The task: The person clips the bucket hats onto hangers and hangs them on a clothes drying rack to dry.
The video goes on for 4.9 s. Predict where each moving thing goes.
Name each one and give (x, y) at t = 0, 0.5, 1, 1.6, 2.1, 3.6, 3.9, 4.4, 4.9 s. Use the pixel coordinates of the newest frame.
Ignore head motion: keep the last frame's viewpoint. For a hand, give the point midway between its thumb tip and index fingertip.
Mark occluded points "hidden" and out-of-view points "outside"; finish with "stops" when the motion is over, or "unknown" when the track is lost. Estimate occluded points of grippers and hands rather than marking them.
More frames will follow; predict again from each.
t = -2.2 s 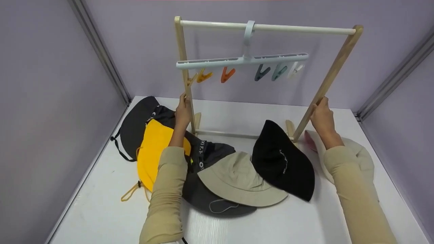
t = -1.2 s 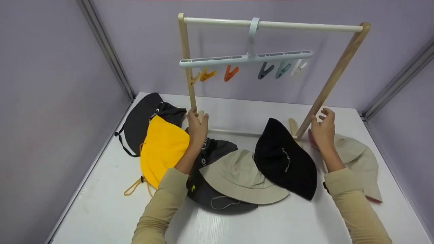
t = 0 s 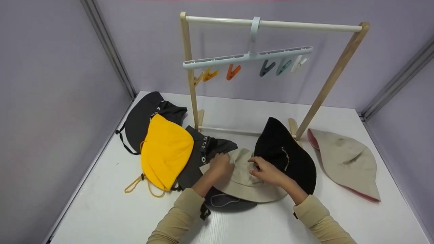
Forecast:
beige bucket hat with white cord: (243, 176) (241, 177) (241, 176) (242, 176) (243, 177) (240, 171) (240, 167) (237, 158) (240, 151)
left hand: (230, 162) (232, 159) (235, 157) (237, 152) (243, 162) (233, 153) (230, 149) (225, 145) (224, 139)
right hand: (248, 166) (243, 169) (242, 173) (242, 174) (243, 171) (260, 153) (260, 151) (256, 147) (257, 137)

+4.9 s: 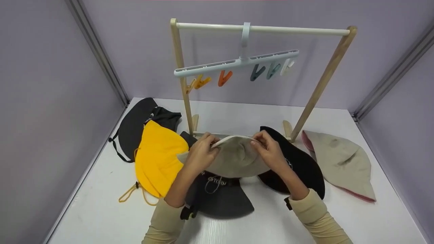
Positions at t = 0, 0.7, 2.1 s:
beige bucket hat with white cord: (235, 157) (252, 159) (255, 157)
left hand: (219, 145) (245, 146) (242, 144)
right hand: (251, 142) (260, 138) (298, 64)

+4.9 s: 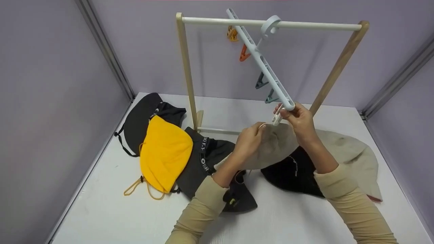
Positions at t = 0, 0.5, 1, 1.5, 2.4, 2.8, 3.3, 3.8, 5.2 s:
light blue hanger with colored clips: (256, 53) (257, 52) (258, 51) (258, 50) (255, 50) (255, 50) (258, 53) (265, 51) (264, 52)
beige bucket hat with white cord: (271, 146) (274, 145) (278, 140) (278, 138) (285, 137) (292, 134) (304, 127) (304, 126) (295, 122)
left hand: (266, 125) (269, 123) (267, 134) (261, 155) (282, 167) (288, 169) (263, 166) (262, 169) (278, 164)
right hand: (279, 107) (280, 109) (285, 110) (287, 108) (280, 159) (300, 157) (319, 148) (323, 146) (282, 170)

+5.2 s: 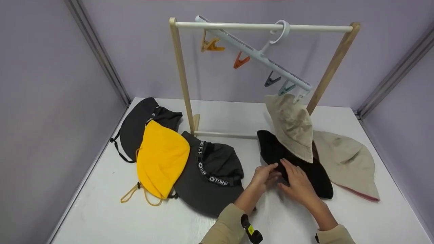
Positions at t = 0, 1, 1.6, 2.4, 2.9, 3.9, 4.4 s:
black bucket hat: (294, 166) (284, 166) (277, 166) (267, 161) (252, 147) (248, 149) (262, 153)
left hand: (276, 166) (277, 151) (275, 150) (265, 144) (244, 132) (234, 130) (252, 132)
right hand: (280, 172) (289, 158) (284, 157) (278, 152) (290, 143) (291, 132) (291, 93)

